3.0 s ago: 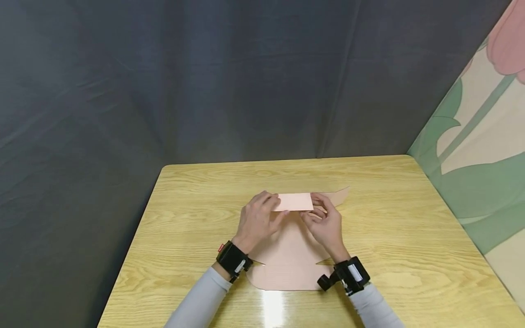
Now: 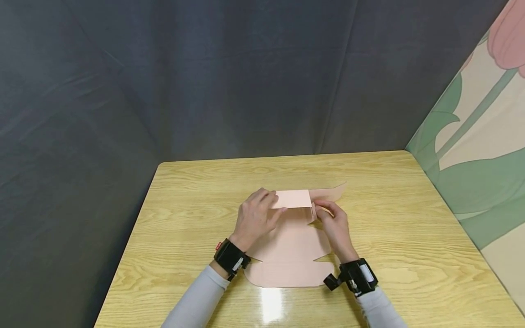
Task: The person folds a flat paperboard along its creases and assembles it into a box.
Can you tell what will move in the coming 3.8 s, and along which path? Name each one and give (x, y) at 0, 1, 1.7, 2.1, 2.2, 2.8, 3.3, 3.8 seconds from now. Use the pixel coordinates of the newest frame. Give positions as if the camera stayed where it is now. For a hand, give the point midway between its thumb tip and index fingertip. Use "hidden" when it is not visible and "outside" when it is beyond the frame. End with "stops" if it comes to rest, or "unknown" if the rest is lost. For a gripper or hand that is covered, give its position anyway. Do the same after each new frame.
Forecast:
right hand: (322, 205) (314, 207) (310, 209) (309, 210) (312, 209) (320, 208) (335, 196) (342, 193)

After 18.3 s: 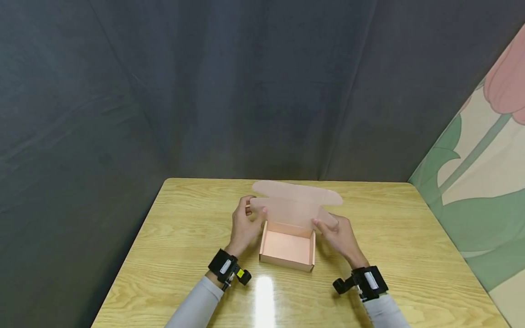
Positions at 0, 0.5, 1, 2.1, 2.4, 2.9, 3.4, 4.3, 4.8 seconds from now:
left hand: (267, 204) (264, 203) (263, 206) (267, 211) (266, 209) (273, 210) (274, 210) (274, 215) (274, 219)
right hand: (320, 220) (332, 213) (333, 213) (328, 214) (326, 212) (324, 212) (324, 214) (324, 220) (323, 224)

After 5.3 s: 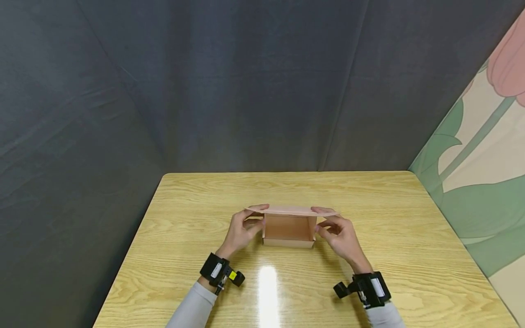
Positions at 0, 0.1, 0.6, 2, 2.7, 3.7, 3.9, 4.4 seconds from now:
left hand: (273, 215) (273, 216) (271, 220) (270, 227) (272, 228) (268, 213) (270, 215) (272, 223)

